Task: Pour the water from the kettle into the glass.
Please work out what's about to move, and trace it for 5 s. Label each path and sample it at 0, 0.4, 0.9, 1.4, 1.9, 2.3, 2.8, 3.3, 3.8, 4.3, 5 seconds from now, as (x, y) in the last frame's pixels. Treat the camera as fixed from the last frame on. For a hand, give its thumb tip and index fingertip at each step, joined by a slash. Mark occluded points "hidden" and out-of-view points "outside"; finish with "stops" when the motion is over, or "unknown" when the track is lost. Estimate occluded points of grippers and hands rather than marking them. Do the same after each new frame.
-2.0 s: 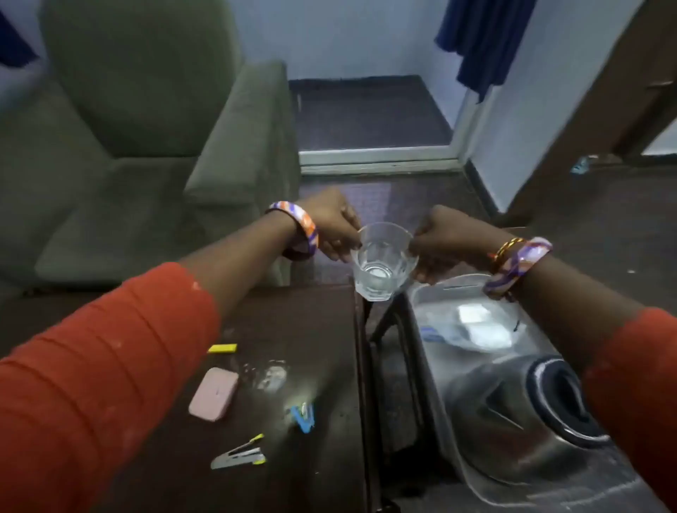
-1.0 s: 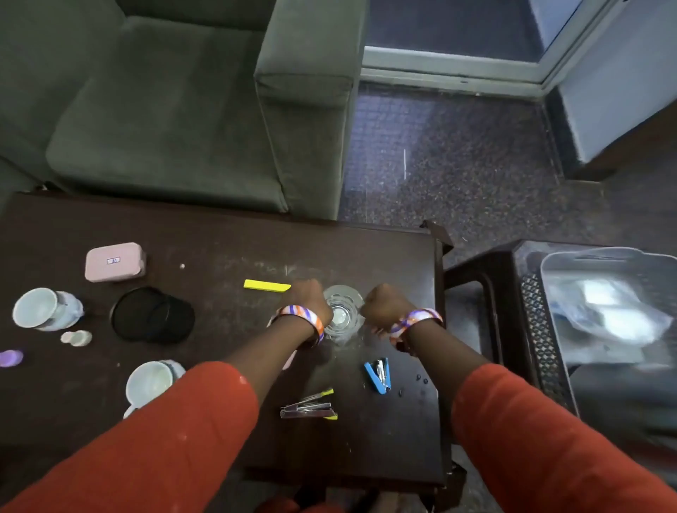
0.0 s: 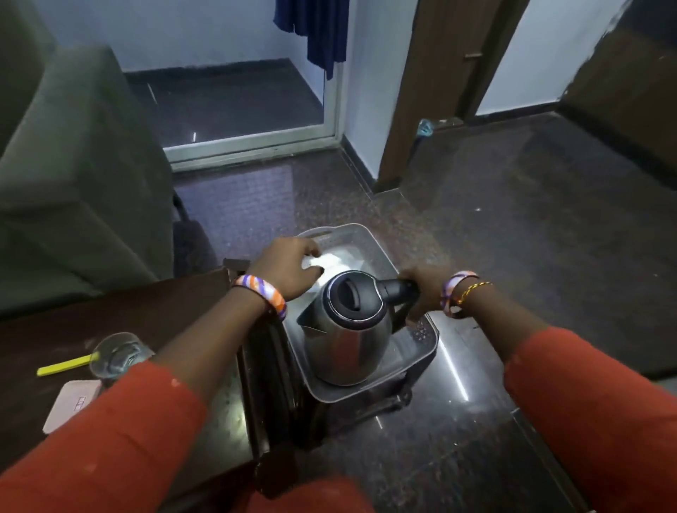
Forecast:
clear drinking glass: (121, 356) (121, 356) (121, 356) (130, 357) (149, 362) (148, 363) (152, 361) stops
steel electric kettle: (349, 328) (334, 330) (248, 287) (172, 319) (181, 337) (164, 337) (157, 335) (154, 331) (139, 334) (131, 333) (126, 335)
left hand: (320, 265)/(319, 250) (284, 263)/(280, 259) (110, 318)/(94, 305) (103, 371)/(73, 346) (116, 376)/(96, 342) (118, 376)/(105, 343) (119, 374)/(102, 344) (115, 377)/(96, 342) stops
right hand: (408, 324)/(398, 295) (385, 312)/(388, 306) (278, 255)/(291, 249) (143, 286)/(153, 283) (115, 319)/(147, 305) (86, 325)/(110, 308) (77, 328)/(100, 307) (68, 327)/(97, 303) (62, 326)/(83, 303) (57, 324)/(82, 300) (62, 324)/(89, 299)

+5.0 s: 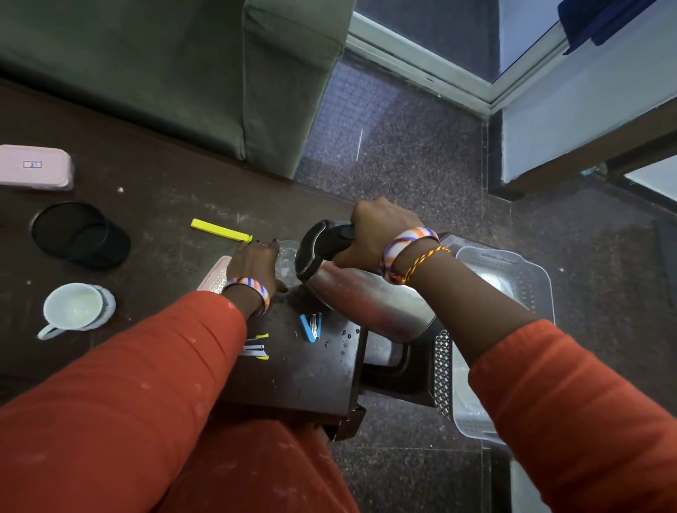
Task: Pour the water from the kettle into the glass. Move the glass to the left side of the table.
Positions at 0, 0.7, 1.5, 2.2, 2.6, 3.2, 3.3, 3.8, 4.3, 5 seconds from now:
clear drinking glass: (287, 264) (287, 264) (260, 248) (260, 248) (260, 248) (260, 248) (260, 248) (260, 248) (287, 267) (252, 242)
steel electric kettle: (362, 288) (370, 295) (513, 326) (509, 357) (502, 360) (502, 373) (504, 372) (504, 381) stops
left hand: (288, 289)/(273, 239) (286, 291)/(273, 244) (516, 292)/(541, 302) (528, 364)/(545, 345) (518, 374)/(538, 369) (517, 389)/(542, 387) (520, 390)/(548, 389) (397, 309)/(409, 312) (273, 259)/(272, 265) (215, 244)/(215, 249)
right hand: (329, 252)/(353, 234) (364, 266)/(393, 264) outside/(672, 370) (624, 410)/(616, 387) (616, 412)/(606, 386) (615, 427)/(605, 398) (617, 427)/(606, 399) (540, 326)/(517, 310) (311, 266)/(312, 249) (266, 231)/(251, 221)

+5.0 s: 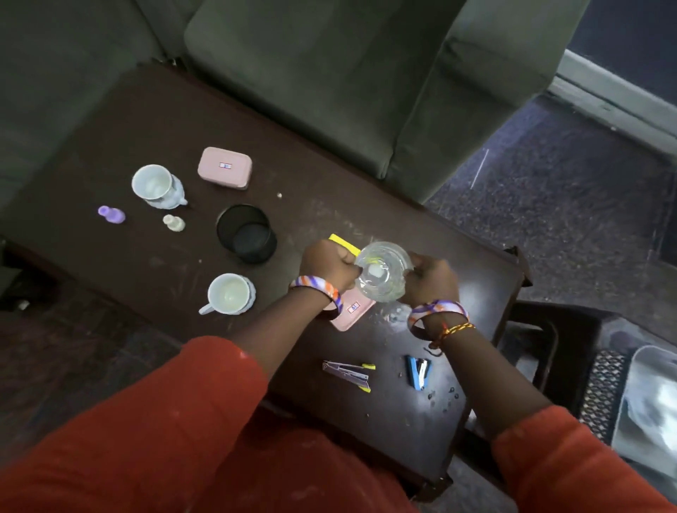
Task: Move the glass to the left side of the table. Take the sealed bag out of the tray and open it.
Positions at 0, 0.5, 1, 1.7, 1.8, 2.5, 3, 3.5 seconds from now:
clear drinking glass: (382, 271) (304, 256) (292, 253) (285, 258) stops
clear zip bag with blue seal: (654, 407) (654, 407) (654, 407) (654, 407) (654, 407) (654, 407) outside outside
left hand: (356, 271)/(355, 276) (282, 263)/(285, 266) (274, 266)/(276, 259) (405, 284)/(412, 291) (477, 296)/(478, 303) outside/(650, 397) outside outside
right hand: (410, 271)/(395, 256) (319, 249)/(312, 245) (306, 243)/(300, 235) (414, 278)/(395, 272) (489, 298)/(465, 285) outside outside outside

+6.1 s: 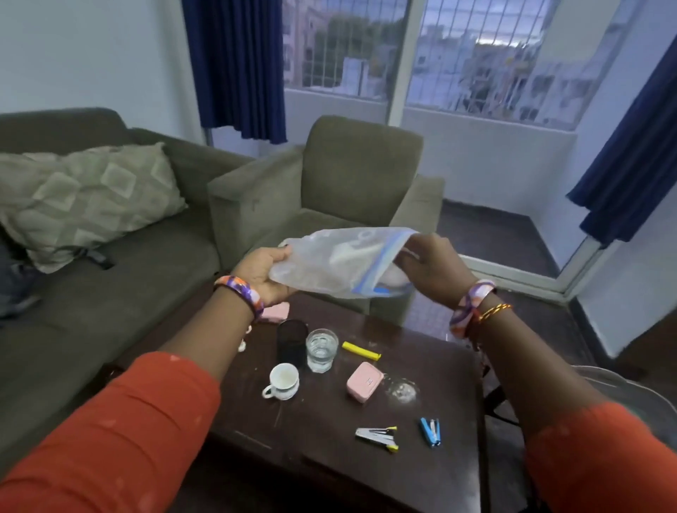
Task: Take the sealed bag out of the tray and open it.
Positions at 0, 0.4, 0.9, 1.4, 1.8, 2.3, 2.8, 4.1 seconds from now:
clear zip bag with blue seal: (344, 262) (217, 283) (213, 307) (229, 298) (258, 243) (297, 235) (320, 211) (413, 308)
white tissue paper: (360, 259) (312, 280) (296, 333) (292, 338) stops
left hand: (294, 250)/(308, 249) (182, 282)/(178, 275) (178, 306)/(184, 300) (192, 301)/(200, 299) (231, 263)/(232, 253) (279, 209)/(285, 202) (299, 210)/(310, 198) (381, 286)/(372, 283)
right hand: (398, 249)/(388, 246) (320, 284)/(315, 279) (300, 327)/(297, 327) (296, 299)/(298, 309) (281, 247)/(283, 249) (325, 193)/(328, 189) (354, 200)/(350, 201) (433, 325)/(454, 314)

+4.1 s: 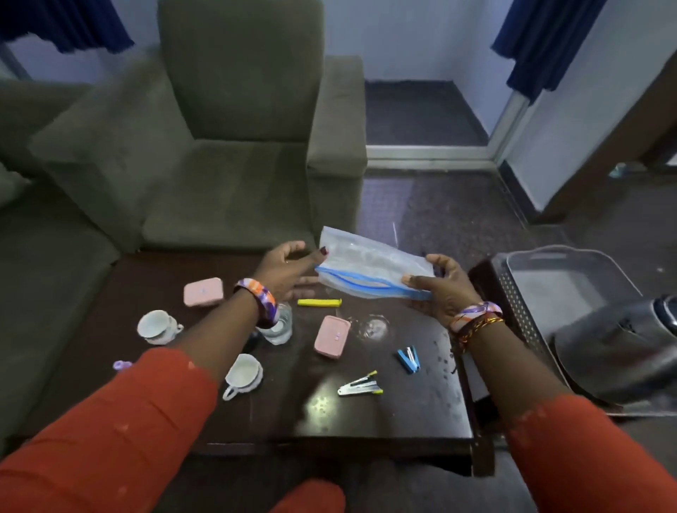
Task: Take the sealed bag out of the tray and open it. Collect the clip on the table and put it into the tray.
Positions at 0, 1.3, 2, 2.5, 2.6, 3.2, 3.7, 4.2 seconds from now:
clear zip bag with blue seal: (372, 267) (398, 292) (391, 296) stops
white and yellow stapler-like clip: (361, 386) (361, 386) (361, 386) (372, 383) (373, 383) (353, 381) (340, 396) (369, 388)
blue stapler-like clip: (408, 359) (408, 359) (408, 359) (409, 354) (409, 355) (373, 379) (365, 391) (390, 381)
left hand: (326, 251)/(313, 244) (382, 300)/(391, 282) (353, 359)/(356, 363) (367, 383)/(378, 374) (366, 384)/(374, 380) (355, 382)/(359, 370) (346, 394)/(335, 376) (385, 381)/(368, 381)
right hand: (401, 280)/(422, 259) (391, 307)/(406, 294) (369, 382)/(361, 360) (403, 373)/(403, 345) (406, 374)/(401, 345) (375, 383)/(373, 364) (355, 390)/(363, 381) (394, 377)/(387, 377)

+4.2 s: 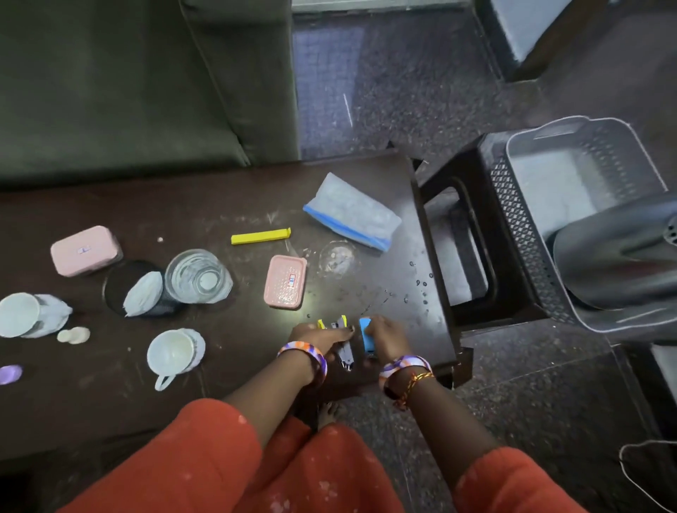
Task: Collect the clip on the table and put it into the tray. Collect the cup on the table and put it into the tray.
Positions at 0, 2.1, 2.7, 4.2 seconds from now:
white and yellow stapler-like clip: (340, 338) hidden hidden (604, 194)
blue stapler-like clip: (366, 335) (610, 197) stops
white teacup: (175, 352) (175, 352) (175, 352) (626, 65)
white teacup: (32, 315) (32, 315) (32, 315) (549, 82)
left hand: (359, 332)/(338, 334) (546, 182)/(534, 188) (74, 362)/(89, 337) (554, 105)/(554, 59)
right hand: (369, 325)/(361, 331) (519, 207)/(525, 188) (178, 394)/(153, 352) (646, 88)/(607, 40)

